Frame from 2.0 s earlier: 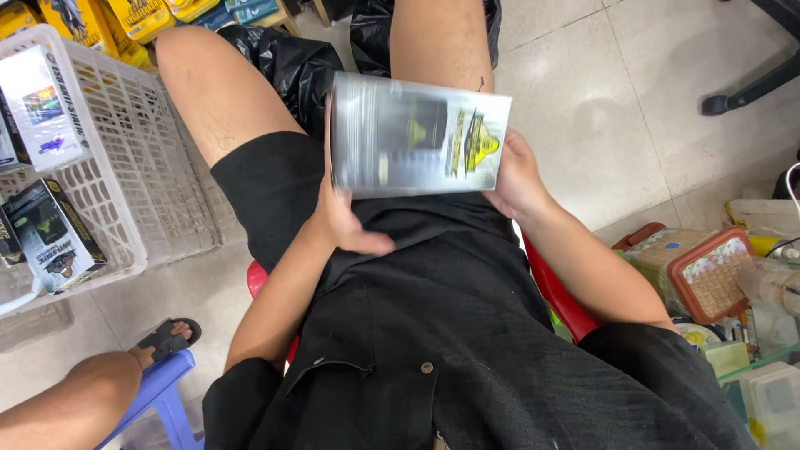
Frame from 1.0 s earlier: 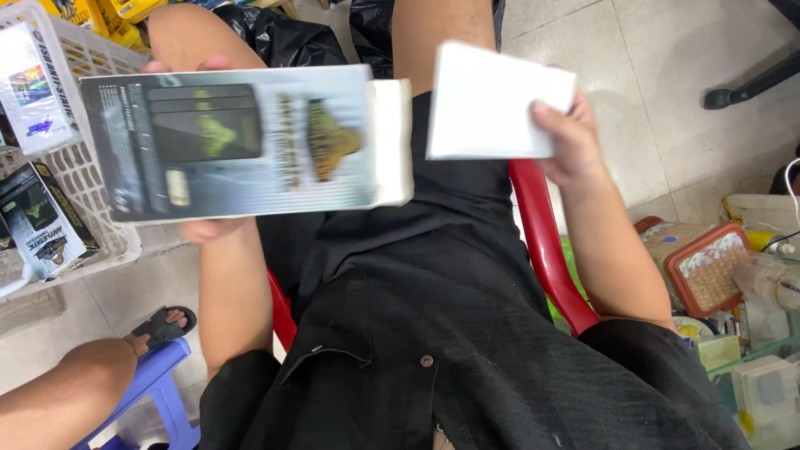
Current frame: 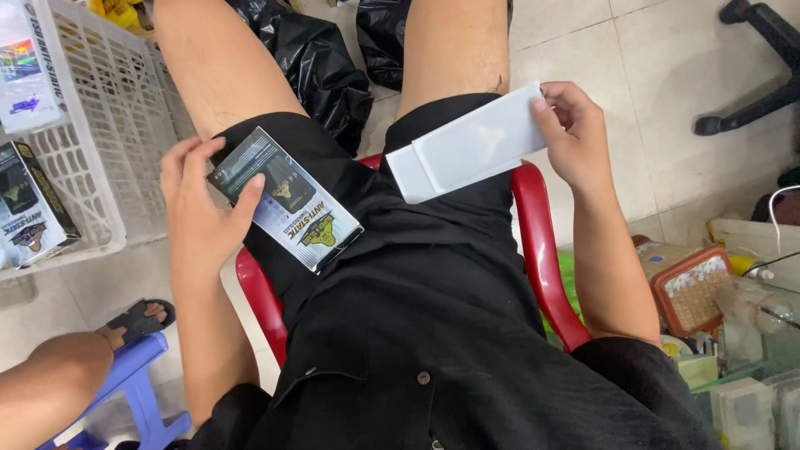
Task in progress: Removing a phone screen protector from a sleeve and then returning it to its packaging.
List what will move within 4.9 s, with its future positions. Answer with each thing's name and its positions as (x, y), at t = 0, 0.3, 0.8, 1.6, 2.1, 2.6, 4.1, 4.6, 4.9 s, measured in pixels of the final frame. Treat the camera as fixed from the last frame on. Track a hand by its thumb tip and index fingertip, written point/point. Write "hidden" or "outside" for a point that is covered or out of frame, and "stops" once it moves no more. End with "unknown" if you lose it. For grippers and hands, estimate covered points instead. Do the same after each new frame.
anti-static screen protector box: (285, 200) (269, 210) stops
white protective sleeve: (481, 140) (489, 138) (478, 224) (396, 111) (373, 76) (363, 85) (441, 121) (455, 167) (468, 171)
black glass screen protector: hidden hidden (550, 203) (442, 154) (432, 125) (425, 125) (487, 172) (516, 190) (598, 153)
left hand: (256, 177)/(220, 145) (360, 206)/(347, 127) (451, 277)/(511, 193) (388, 122)/(486, 122) (362, 87)/(469, 82) (359, 96)/(444, 89) (430, 136)/(517, 182) (466, 181)/(521, 188) (471, 179)/(484, 161)
right hand: (535, 101)/(536, 93) (545, 95)/(551, 87) (597, 190)/(597, 181) (517, 186)/(542, 97) (407, 285)/(375, 242) (420, 288)/(370, 232) (566, 231)/(491, 88) (560, 176)/(569, 79) (624, 155)/(661, 125)

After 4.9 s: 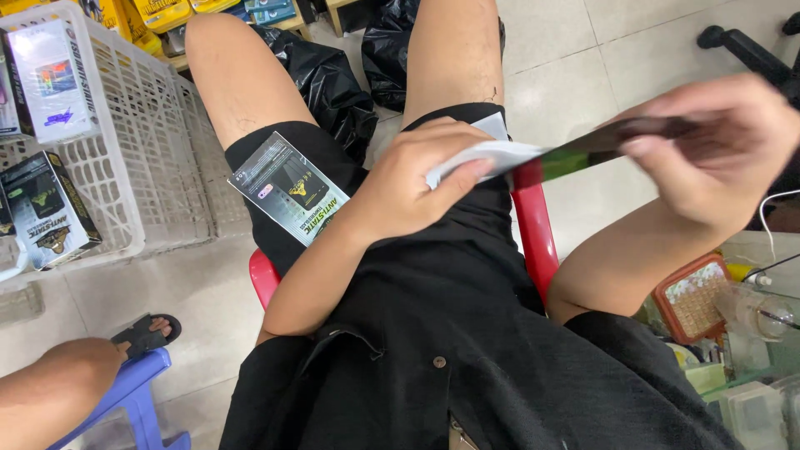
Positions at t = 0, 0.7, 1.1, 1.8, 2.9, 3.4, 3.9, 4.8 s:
anti-static screen protector box: (294, 191) (294, 191) (294, 191) (294, 191) (294, 191) (307, 200) (310, 207) (379, 197)
white protective sleeve: (481, 159) (458, 148) (469, 157) (453, 150) (433, 147) (473, 156) (466, 159) (470, 194)
black glass screen protector: (600, 144) (632, 132) (616, 125) (519, 122) hidden hidden hidden hidden
left hand: (485, 165)/(496, 150) (456, 157)/(447, 133) (471, 160)/(470, 138) (458, 146)/(457, 135) (444, 130)/(446, 113) (346, 191)/(367, 162) (324, 228)/(315, 187) (380, 213)/(363, 175)
right hand: (625, 144)/(658, 114) (740, 142)/(753, 117) (699, 118)/(775, 86) (565, 138)/(588, 96) (457, 158)/(466, 102) (504, 154)/(498, 132) (530, 138)/(543, 116) (516, 175)/(519, 164)

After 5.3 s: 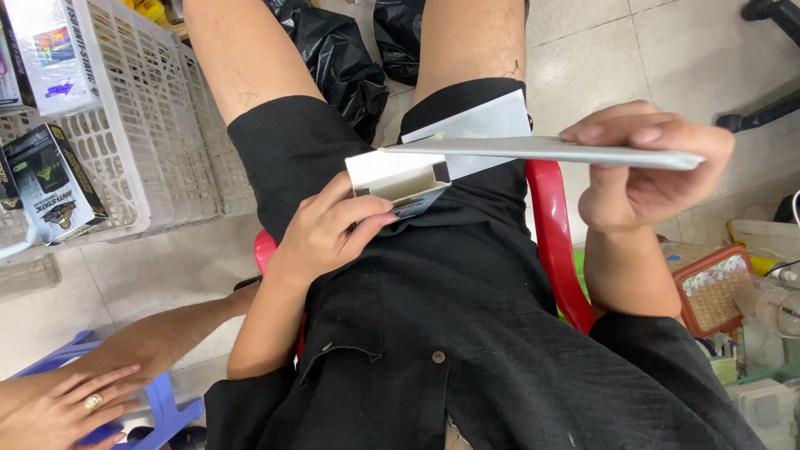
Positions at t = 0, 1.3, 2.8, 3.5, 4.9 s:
anti-static screen protector box: (398, 188) (426, 185) (449, 194) (304, 193) (286, 223)
white protective sleeve: (538, 150) (523, 213) (466, 186) hidden hidden
white protective sleeve: (469, 127) (469, 127) (469, 127) (477, 123) (463, 216)
left hand: (395, 217)/(384, 199) (421, 220)/(390, 189) (428, 223)/(403, 178) (314, 161)/(319, 109) (439, 262)/(491, 196)
right hand: (606, 143)/(650, 130) (594, 216)/(607, 201) (495, 190)/(488, 130) (531, 106)/(543, 91) (527, 181)/(551, 149)

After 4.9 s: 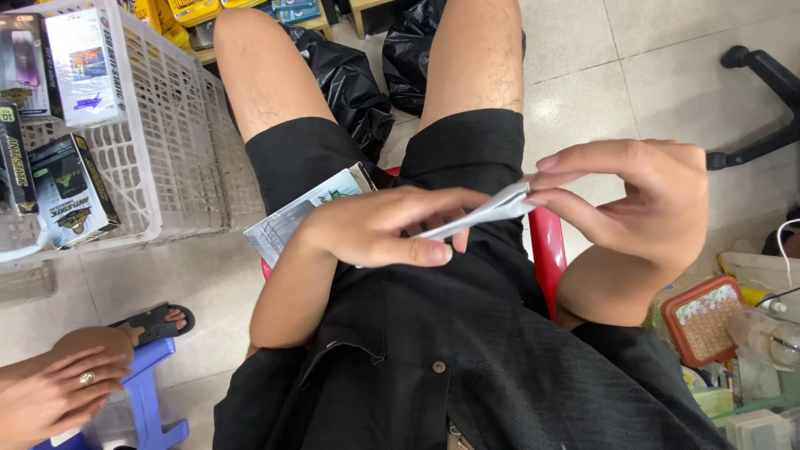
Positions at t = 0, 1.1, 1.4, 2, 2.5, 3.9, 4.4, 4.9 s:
white protective sleeve: (472, 217) (465, 107) (487, 75) (374, 36) (373, 37) (418, 53) (466, 60) (499, 79)
black glass screen protector: hidden (475, 176) (492, 157) (433, 106) (429, 103) (467, 121) (489, 144) (502, 169)
left hand: (449, 260)/(496, 205) (432, 159)/(512, 151) (461, 133)/(528, 127) (369, 62)/(470, 61) (361, 69)/(459, 67) (408, 97)/(468, 85) (438, 113)/(497, 118) (465, 135)/(520, 144)
right hand: (530, 187)/(553, 158) (530, 98)/(580, 63) (578, 73)/(612, 36) (458, 238)/(428, 179) (417, 274)/(379, 217) (522, 218)/(435, 135) (554, 201)/(472, 121) (591, 185)/(512, 98)

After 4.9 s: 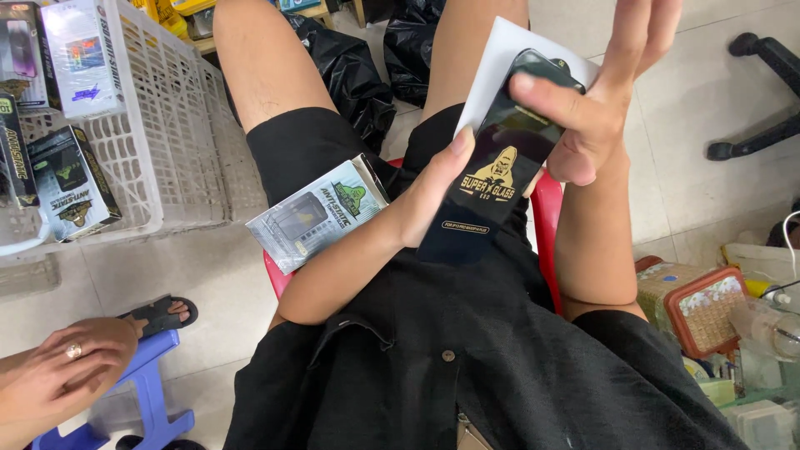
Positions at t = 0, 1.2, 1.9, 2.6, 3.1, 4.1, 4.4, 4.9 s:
anti-static screen protector box: (316, 212) (316, 212) (316, 212) (316, 212) (316, 212) (327, 202) (335, 190) (360, 159)
white protective sleeve: (498, 69) (471, 129) (476, 139) (475, 142) (473, 140) (473, 130) (443, 140) (485, 206)
black glass screen protector: (500, 162) (670, 126) (641, 105) (553, 93) (516, 110) hidden hidden hidden
left hand: (462, 128)/(520, 136) (459, 135)/(460, 118) (467, 140)/(467, 121) (470, 140)/(469, 125) (474, 135)/(473, 122) (376, 237)/(364, 162) (368, 189)/(349, 129) (354, 158)/(328, 154)
right hand: (592, 179)/(511, 89) outside/(773, 109) (759, 123)/(773, 89) (619, 112)/(675, 72) (554, 120)/(561, 121) (523, 125)/(543, 105) (510, 138)/(533, 118) (573, 169)/(602, 154)

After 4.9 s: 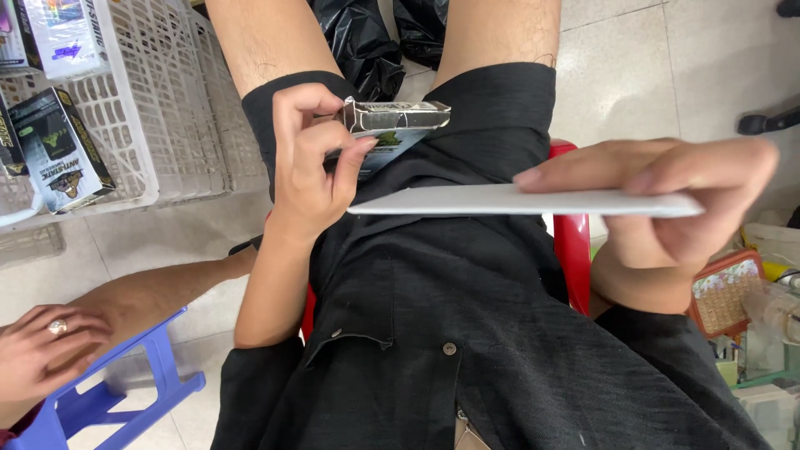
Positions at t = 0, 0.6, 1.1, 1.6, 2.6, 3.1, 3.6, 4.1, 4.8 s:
anti-static screen protector box: (381, 140) (412, 155) (412, 174) (417, 189) (416, 182) (409, 182) (413, 179) (402, 155) (400, 149)
white protective sleeve: (519, 201) (499, 153) (509, 168) (499, 186) (505, 166) (492, 177) (448, 162) (412, 149) hidden
left hand: (371, 134)/(344, 130) (389, 157)/(383, 131) (395, 192)/(387, 168) (407, 205)/(386, 176) (405, 198)/(379, 166) (403, 194)/(377, 161) (402, 191)/(374, 154) (384, 170)/(366, 137) (389, 150)/(395, 142)
right hand: (630, 167)/(665, 151) (584, 131)/(630, 132) (585, 150)/(626, 137) (581, 167)/(610, 156) (569, 156)/(620, 139) (548, 168)/(592, 144) (478, 210)/(469, 152) (451, 144)/(445, 116) (443, 159)/(438, 138)

